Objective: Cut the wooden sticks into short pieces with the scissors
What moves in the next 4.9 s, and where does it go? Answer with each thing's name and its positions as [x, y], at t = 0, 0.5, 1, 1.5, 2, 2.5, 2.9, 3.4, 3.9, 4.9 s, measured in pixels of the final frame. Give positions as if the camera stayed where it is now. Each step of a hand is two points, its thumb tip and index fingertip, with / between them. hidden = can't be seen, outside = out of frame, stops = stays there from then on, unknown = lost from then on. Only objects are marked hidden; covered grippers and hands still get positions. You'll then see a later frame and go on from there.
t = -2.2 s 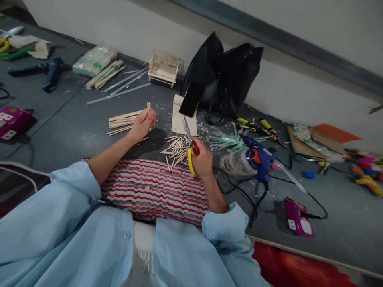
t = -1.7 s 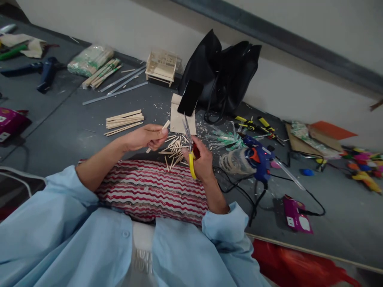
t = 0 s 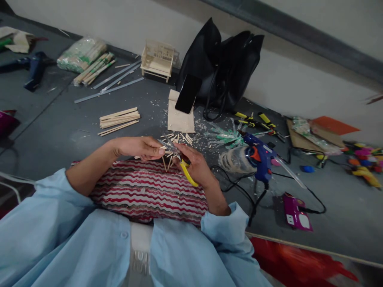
yellow and red handled scissors: [180, 159] [183, 151] [181, 151] [180, 151] [179, 154] [181, 151] [180, 152] stops
small bunch of wooden sticks: [153, 154] [156, 137] [157, 138] [158, 139] [159, 140] [159, 139] [157, 137] stops
left hand: [168, 153]/[150, 158] [169, 146]/[163, 144] [175, 139]/[172, 139] [174, 141]/[174, 140] [174, 143]/[173, 143] [173, 141]/[171, 143] [170, 140]/[171, 139] [170, 141]/[170, 141] [171, 140]/[169, 142] [170, 141]/[166, 145]
right hand: [174, 159]/[170, 143] [181, 154]/[177, 139] [179, 155]/[177, 138] [178, 156]/[176, 138] [178, 158]/[174, 141] [180, 154]/[178, 139] [179, 154]/[175, 138] stops

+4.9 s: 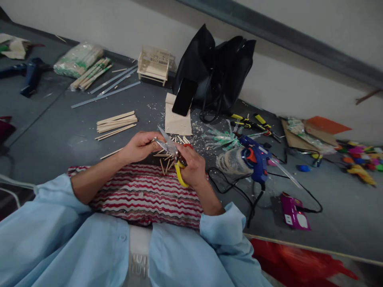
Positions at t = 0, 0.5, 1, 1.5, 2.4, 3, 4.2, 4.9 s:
yellow and red handled scissors: [176, 155] [177, 155] [187, 148] stops
small bunch of wooden sticks: [153, 141] [152, 140] [134, 132] [141, 122] [137, 114] [138, 117] stops
single wooden stick: [114, 153] [114, 153] [118, 151] [130, 144] [143, 119] hidden hidden hidden
left hand: [167, 145]/[163, 148] [165, 143]/[159, 149] [140, 139]/[132, 137] [144, 128]/[144, 127] [150, 115]/[147, 101] [147, 111]/[145, 112] [147, 109]/[146, 119] [148, 113]/[148, 122]
right hand: [177, 160]/[172, 143] [179, 160]/[172, 144] [184, 152]/[183, 137] [186, 152]/[184, 137] [184, 152]/[181, 137] stops

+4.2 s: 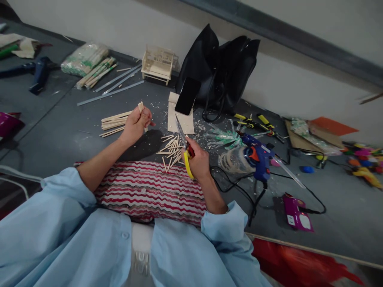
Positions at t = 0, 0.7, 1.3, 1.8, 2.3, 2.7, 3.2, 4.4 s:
yellow and red handled scissors: [186, 147] [187, 146] [186, 146] [182, 149] [181, 149] [181, 150] [180, 151] [177, 152]
small bunch of wooden sticks: [142, 114] [144, 114] [158, 124] [158, 132] [158, 134] [158, 134] [158, 136] [162, 140]
left hand: [151, 107]/[150, 117] [152, 111]/[151, 120] [164, 126]/[159, 134] [164, 133]/[164, 137] [161, 135]/[164, 136] [161, 134]/[164, 135] [162, 136]/[165, 138] [168, 138]/[169, 142]
right hand: [185, 151]/[182, 137] [185, 150]/[182, 137] [181, 149]/[182, 136] [177, 151]/[178, 137] [177, 152]/[178, 137] [177, 153]/[178, 137] [180, 157]/[177, 141] [178, 160]/[175, 142]

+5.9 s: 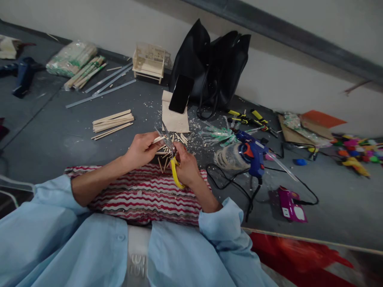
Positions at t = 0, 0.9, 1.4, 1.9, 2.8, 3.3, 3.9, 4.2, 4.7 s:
small bunch of wooden sticks: [156, 141] [155, 141] [153, 141] [130, 118] [125, 116] [122, 115] [124, 114] [123, 116] [130, 111]
left hand: [165, 141]/[162, 147] [163, 142]/[164, 145] [165, 140]/[160, 147] [143, 108]/[135, 116] [131, 100]/[129, 115] [125, 96]/[125, 115] [131, 97]/[128, 117] [132, 101]/[124, 117] [140, 104]/[130, 117]

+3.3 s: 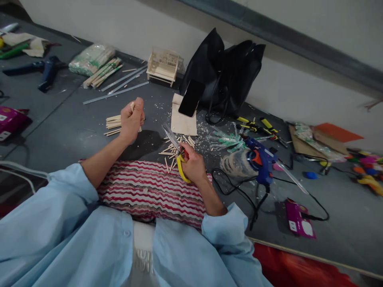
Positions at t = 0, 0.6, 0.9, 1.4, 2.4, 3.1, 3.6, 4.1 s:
yellow and red handled scissors: [180, 151] [180, 150] [180, 150] [180, 150] [181, 149] [188, 148] stops
small bunch of wooden sticks: [135, 114] [137, 114] [136, 115] [142, 111] [131, 96] [178, 96] [161, 96] [137, 125]
left hand: [140, 97]/[137, 115] [145, 98]/[140, 116] [147, 101]/[136, 117] [152, 105]/[142, 117] [135, 97]/[136, 101] [197, 104]/[182, 87] [157, 100]/[157, 102] [135, 132]/[135, 131]
right hand: [179, 158]/[176, 145] [180, 158]/[177, 144] [180, 157]/[177, 145] [180, 157]/[177, 144] [184, 157]/[180, 144] [187, 155]/[190, 144] [189, 153]/[192, 142] [188, 153]/[188, 142]

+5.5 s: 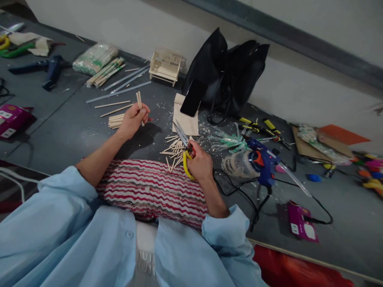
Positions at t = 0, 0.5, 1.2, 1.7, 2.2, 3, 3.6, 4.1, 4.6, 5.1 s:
small bunch of wooden sticks: [141, 108] [140, 108] [141, 110] [148, 111] [166, 130] [169, 137] stops
left hand: [149, 108]/[149, 112] [145, 104]/[145, 113] [145, 105]/[145, 116] [152, 109]/[150, 120] [167, 131]/[163, 136] [168, 139]/[164, 140] [169, 139]/[165, 142] [172, 138]/[172, 140] [175, 142]/[170, 145] [175, 140]/[170, 140]
right hand: [186, 154]/[186, 142] [189, 155]/[186, 141] [187, 153]/[186, 141] [183, 149]/[187, 138] [179, 152]/[185, 136] [179, 153]/[183, 137] [184, 160]/[181, 145] stops

